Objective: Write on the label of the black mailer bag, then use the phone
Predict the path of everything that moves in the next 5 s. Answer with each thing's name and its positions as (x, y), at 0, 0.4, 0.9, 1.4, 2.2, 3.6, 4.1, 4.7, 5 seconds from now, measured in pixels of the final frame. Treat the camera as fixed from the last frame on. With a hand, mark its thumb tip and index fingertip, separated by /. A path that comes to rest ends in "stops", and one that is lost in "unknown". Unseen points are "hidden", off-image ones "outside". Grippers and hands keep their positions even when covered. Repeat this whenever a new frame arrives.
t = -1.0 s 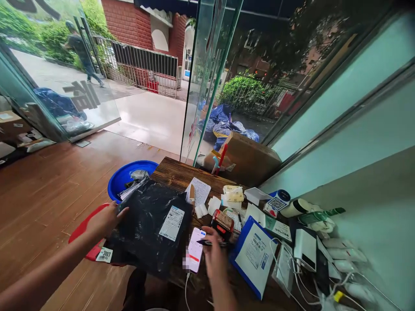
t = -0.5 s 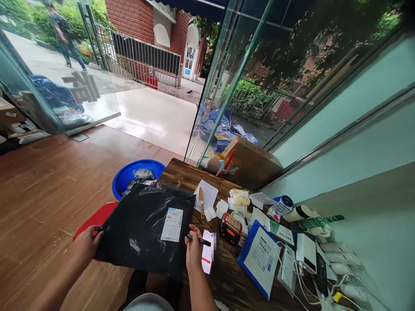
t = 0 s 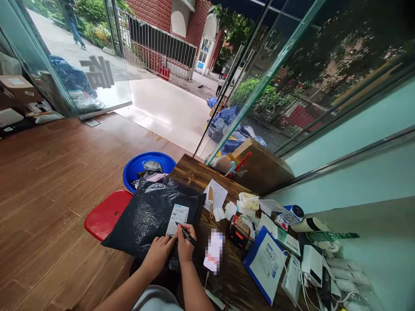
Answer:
black marker pen: (187, 234) (183, 248) (182, 247) (182, 244) (180, 244) (181, 243) (182, 245) stops
left hand: (170, 245)/(176, 236) (167, 244)/(173, 227) (168, 245)/(171, 231) (169, 257)/(174, 237) (167, 246)/(172, 230) stops
right hand: (180, 226)/(180, 229) (177, 232)/(176, 238) (177, 231)/(175, 237) (176, 234)/(176, 235) (175, 232)/(175, 238) (177, 232)/(176, 239) stops

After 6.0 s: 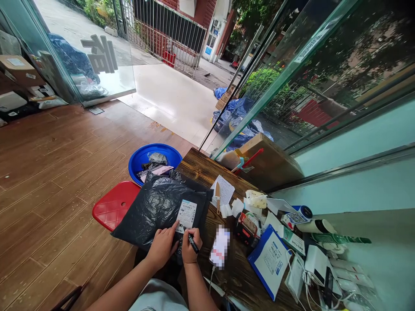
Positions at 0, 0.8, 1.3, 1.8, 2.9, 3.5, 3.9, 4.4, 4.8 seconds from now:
left hand: (175, 239)/(178, 222) (175, 239)/(181, 226) (176, 239)/(184, 229) stops

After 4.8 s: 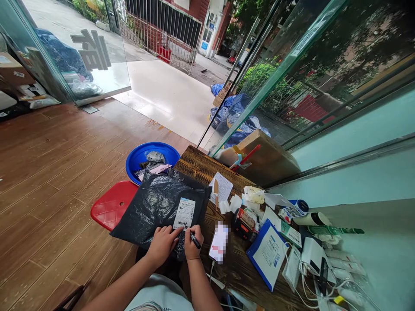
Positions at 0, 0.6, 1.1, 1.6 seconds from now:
black marker pen: (195, 239) (200, 240) (185, 238) (180, 243)
left hand: (175, 236)/(183, 226) (170, 239)/(177, 228) (167, 238)/(173, 230) (166, 240)/(173, 235)
right hand: (190, 227)/(189, 234) (194, 227)/(193, 234) (183, 232)/(185, 238) (176, 244)/(176, 240)

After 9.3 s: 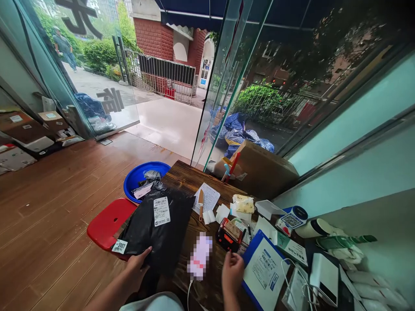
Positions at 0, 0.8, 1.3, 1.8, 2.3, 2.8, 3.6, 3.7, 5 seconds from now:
smartphone with charging cable: (200, 256) (196, 258) (195, 260) (192, 265) (194, 266) (193, 266) stops
right hand: (228, 250)/(230, 252) (184, 277)/(199, 258) (204, 269)/(200, 254) (197, 261)/(197, 252) (199, 261)/(196, 252) (199, 260)/(204, 236) (205, 266)/(202, 252) (206, 267)/(202, 251) (201, 271)/(195, 250)

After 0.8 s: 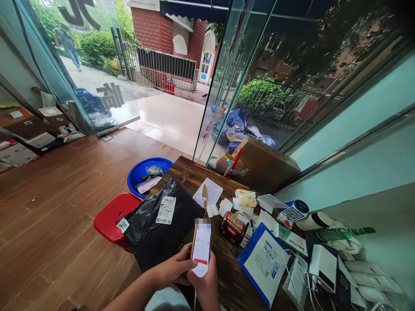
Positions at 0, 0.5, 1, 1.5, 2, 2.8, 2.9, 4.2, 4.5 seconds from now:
smartphone with charging cable: (202, 248) (201, 249) (199, 254) (200, 255) stops
left hand: (193, 261)/(196, 243) (188, 284)/(191, 234) (186, 273)/(192, 235) (190, 273)/(194, 236) (189, 273)/(193, 236) (188, 275)/(193, 238) (189, 276)/(194, 237) (188, 279)/(187, 236) (193, 267)/(187, 236)
right hand: (190, 266)/(203, 248) (211, 257)/(206, 244) (203, 251)/(203, 242) (206, 250)/(202, 242) (206, 249)/(210, 227) (211, 255)/(207, 242) (213, 256)/(206, 242) (208, 259)/(201, 240) (204, 272)/(201, 240)

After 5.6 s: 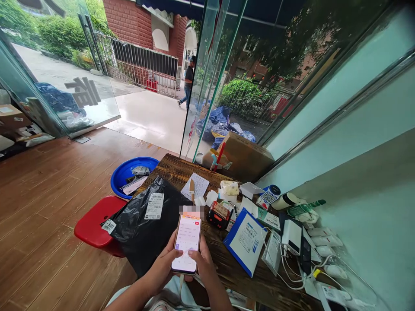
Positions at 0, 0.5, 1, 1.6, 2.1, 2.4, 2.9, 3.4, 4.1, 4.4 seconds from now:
left hand: (182, 252)/(177, 228) (179, 268)/(182, 229) (179, 262)/(180, 227) (179, 261)/(183, 226) (175, 266)/(184, 227) (178, 266)/(182, 225) (175, 269)/(184, 226) stops
right hand: (189, 249)/(189, 230) (204, 224)/(195, 228) (201, 235)/(192, 235) (202, 233)/(194, 236) (202, 233)/(195, 237) (202, 233)/(195, 236) (204, 218)/(197, 225) (192, 243)/(190, 234) (197, 244)/(201, 223) (197, 241)/(194, 228)

